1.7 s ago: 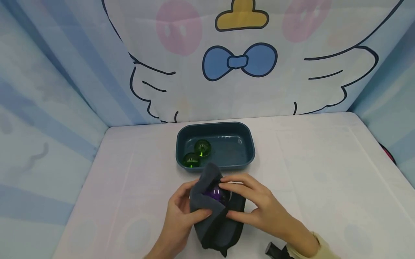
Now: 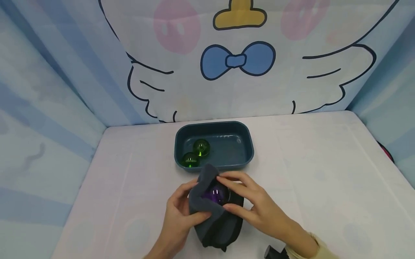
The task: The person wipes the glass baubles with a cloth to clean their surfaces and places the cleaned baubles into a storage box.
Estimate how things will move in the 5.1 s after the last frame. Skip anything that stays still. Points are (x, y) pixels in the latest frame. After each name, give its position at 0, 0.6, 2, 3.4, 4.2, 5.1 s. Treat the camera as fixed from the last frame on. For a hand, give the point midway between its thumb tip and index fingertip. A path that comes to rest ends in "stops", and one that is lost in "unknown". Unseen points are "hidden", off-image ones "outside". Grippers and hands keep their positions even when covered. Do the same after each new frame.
purple glass bauble: (218, 194) (218, 195) (221, 195) (222, 196) (222, 201) (227, 185)
dark gray cloth: (215, 212) (215, 213) (217, 215) (217, 216) (216, 216) (204, 204)
left hand: (208, 195) (209, 197) (209, 194) (212, 195) (212, 200) (198, 190)
right hand: (223, 192) (222, 194) (225, 192) (223, 198) (224, 198) (230, 185)

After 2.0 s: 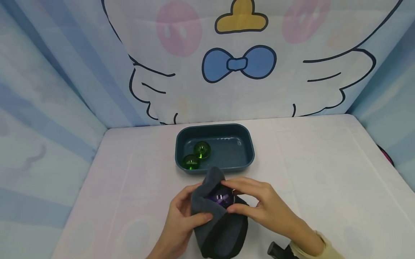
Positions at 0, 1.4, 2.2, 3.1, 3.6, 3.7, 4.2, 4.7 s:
purple glass bauble: (222, 197) (223, 199) (223, 203) (228, 188) (232, 172) (231, 171) (229, 159) (230, 154)
dark gray cloth: (218, 217) (218, 218) (217, 219) (205, 206) (200, 206) (199, 206) (194, 202) (191, 201)
left hand: (211, 197) (213, 197) (213, 202) (200, 193) (193, 197) (192, 197) (185, 193) (175, 194)
right hand: (226, 195) (224, 201) (225, 201) (231, 188) (233, 172) (232, 170) (229, 160) (229, 153)

